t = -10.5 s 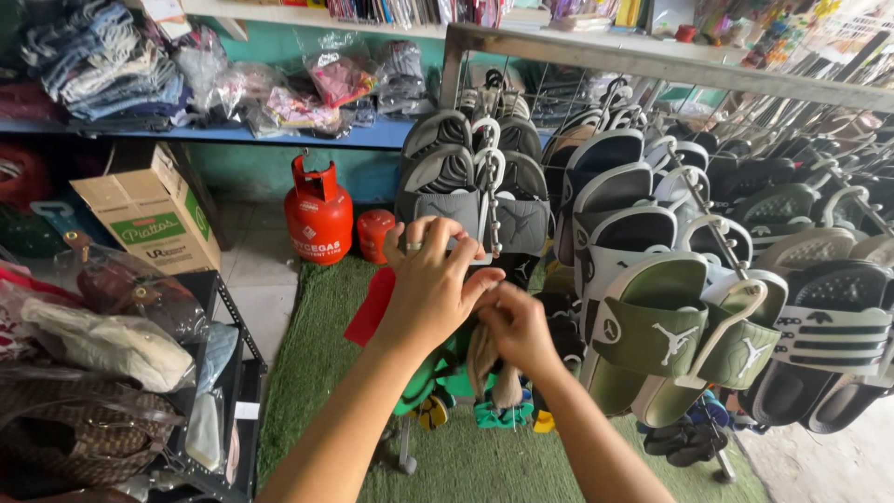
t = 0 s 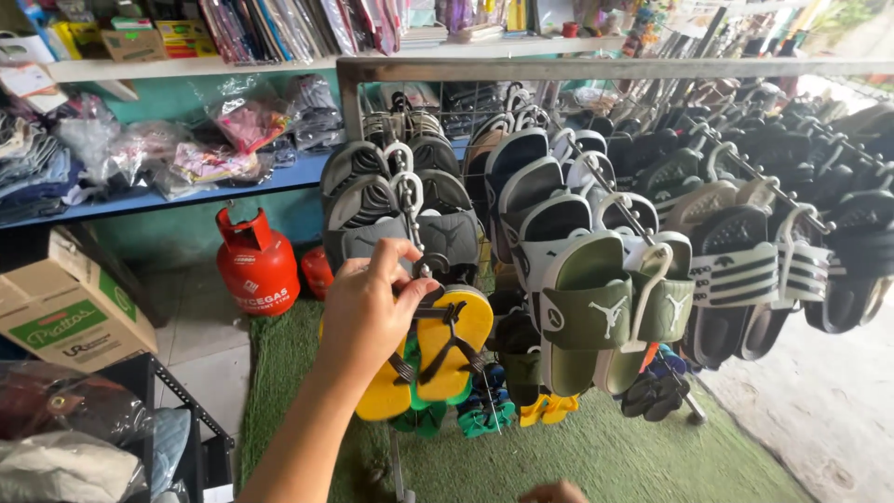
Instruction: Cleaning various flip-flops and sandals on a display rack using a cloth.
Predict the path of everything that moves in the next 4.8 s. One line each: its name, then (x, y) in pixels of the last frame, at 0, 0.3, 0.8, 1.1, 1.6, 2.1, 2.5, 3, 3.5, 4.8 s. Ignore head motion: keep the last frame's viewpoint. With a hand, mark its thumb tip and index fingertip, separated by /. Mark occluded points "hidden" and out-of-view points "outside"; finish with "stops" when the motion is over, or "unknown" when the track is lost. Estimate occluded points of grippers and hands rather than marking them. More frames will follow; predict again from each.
beige cleaning cloth: hidden (508, 407) (465, 323) (419, 329) (421, 335) (445, 455) (422, 384) (483, 384) (484, 348) (418, 477)
pair of yellow flip-flops with black straps: (416, 349) (415, 351) (409, 341) (476, 351) (452, 352) (432, 339) (412, 329) (401, 388) (420, 385) (423, 363)
left hand: (435, 281)/(407, 257) (426, 282)/(403, 258) (404, 342)/(386, 306) (384, 350)/(392, 317) (346, 328)/(401, 305) (377, 387)/(430, 364) (337, 372)/(403, 334) (335, 350)/(406, 372) (359, 355)/(423, 365) (338, 382)/(398, 367)

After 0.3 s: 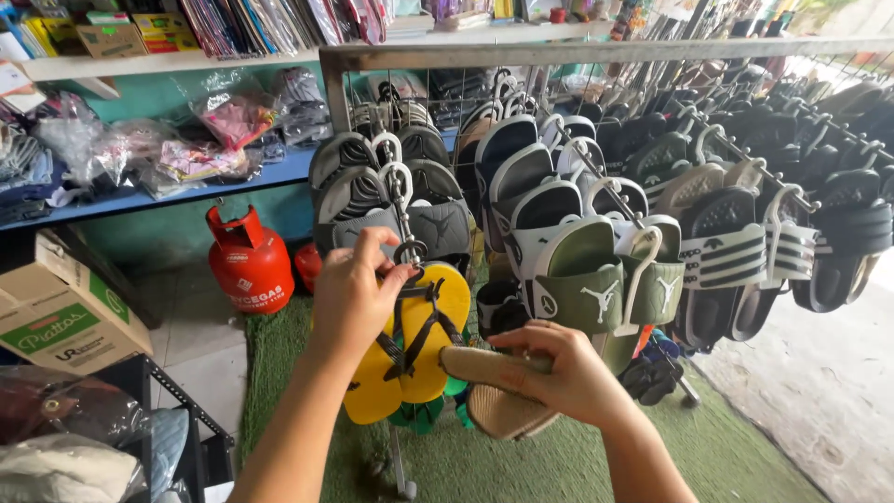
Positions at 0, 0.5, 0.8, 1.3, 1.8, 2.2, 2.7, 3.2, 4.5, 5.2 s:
beige cleaning cloth: (500, 391) (452, 309) (408, 318) (410, 323) (440, 441) (415, 373) (476, 370) (475, 335) (414, 463) (520, 453)
pair of yellow flip-flops with black straps: (405, 340) (401, 332) (469, 339) (444, 340) (424, 328) (403, 318) (394, 377) (413, 373) (415, 352) (388, 317)
left hand: (414, 271)/(390, 248) (396, 332)/(377, 298) (377, 342)/(384, 308) (337, 320)/(392, 296) (370, 377)/(424, 353) (328, 364)/(395, 324) (326, 342)/(399, 362) (350, 346)/(415, 353) (331, 374)/(391, 357) (446, 375)/(410, 348)
right hand: (503, 374)/(493, 345) (477, 300)/(478, 259) (367, 376)/(361, 326) (386, 398)/(376, 343) (428, 465)/(423, 438) (369, 438)/(387, 378) (455, 417)/(446, 404) (463, 375)/(463, 371) outside/(397, 470) (524, 467)/(520, 441)

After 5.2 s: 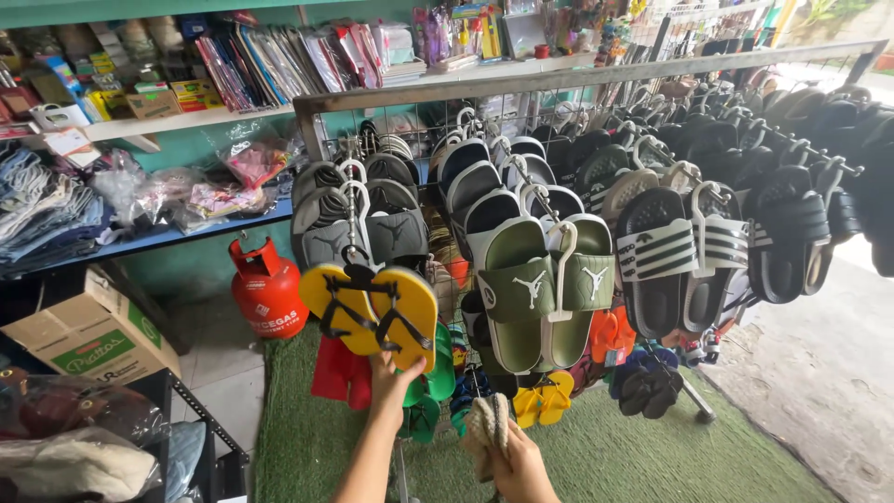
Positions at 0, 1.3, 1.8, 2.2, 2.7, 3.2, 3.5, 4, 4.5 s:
beige cleaning cloth: (486, 430) (444, 241) (476, 339) (422, 379) (395, 342) (415, 379) (445, 336) (379, 348) (456, 339)
pair of yellow flip-flops with black straps: (372, 313) (386, 326) (373, 324) (362, 316) (351, 301) (355, 328) (356, 330) (356, 312) (369, 325)
left hand: (422, 362)/(394, 341) (413, 359)/(397, 323) (386, 353)/(390, 330) (373, 345)/(417, 347) (376, 348)/(398, 335) (368, 341)/(403, 333) (379, 346)/(398, 334) (383, 351)/(397, 337) (374, 345)/(417, 335)
right hand: (490, 443)/(486, 418) (440, 282)/(431, 262) (471, 369)/(458, 345) (405, 414)/(400, 368) (379, 378)/(382, 335) (408, 408)/(404, 375) (418, 375)/(416, 342) (390, 389)/(369, 350) (440, 383)/(434, 352)

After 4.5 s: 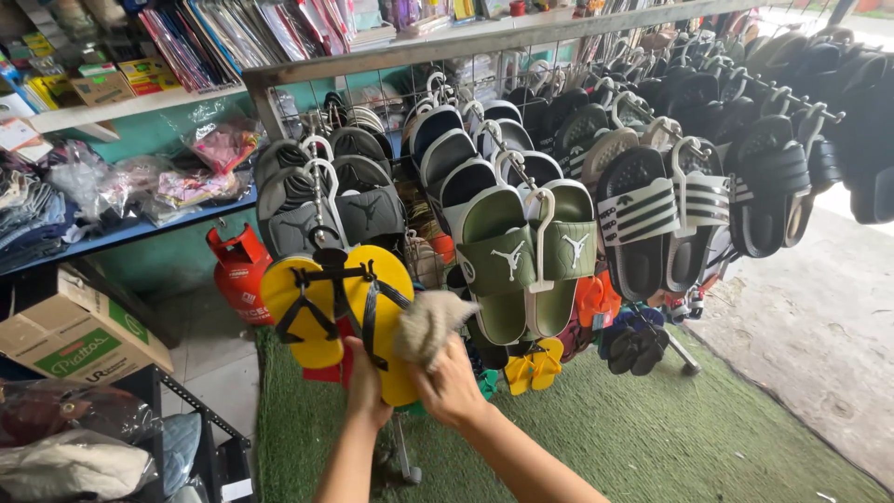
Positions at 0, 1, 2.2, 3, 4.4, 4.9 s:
beige cleaning cloth: (430, 324) (388, 273) (352, 281) (356, 276) (338, 325) (420, 291)
pair of yellow flip-flops with black straps: (344, 314) (353, 325) (361, 315) (353, 330) (324, 329) (330, 349)
left hand: (349, 335)/(395, 321) (369, 338)/(392, 341) (332, 246)/(342, 276) (329, 255)/(329, 276) (310, 227)/(300, 245) (320, 241)/(303, 266)
right hand: (417, 369)/(408, 339) (401, 252)/(384, 243) (332, 286)/(342, 262) (348, 278)/(363, 269) (327, 339)/(341, 326) (409, 289)/(422, 270)

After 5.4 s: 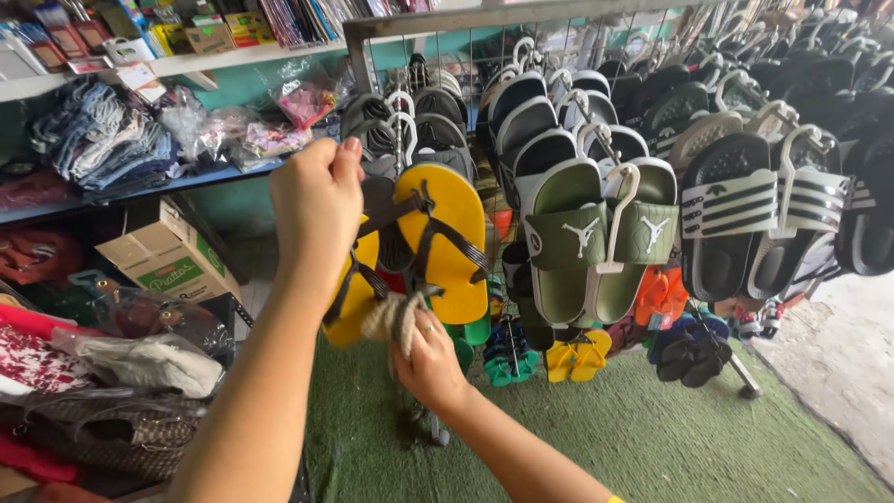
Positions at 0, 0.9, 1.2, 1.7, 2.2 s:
beige cleaning cloth: (395, 321) (430, 278) (436, 297) (406, 323) (453, 302)
pair of yellow flip-flops with black straps: (408, 254) (445, 403) (421, 404) (358, 342) (342, 345)
left hand: (360, 143)/(350, 181) (379, 275)/(409, 284) (339, 257)/(376, 271) (254, 288)/(304, 299) (245, 313)/(265, 311)
right hand: (393, 340)/(390, 316) (416, 308)/(410, 258) (454, 341)/(443, 276) (402, 373)/(399, 353) (467, 297)/(453, 291)

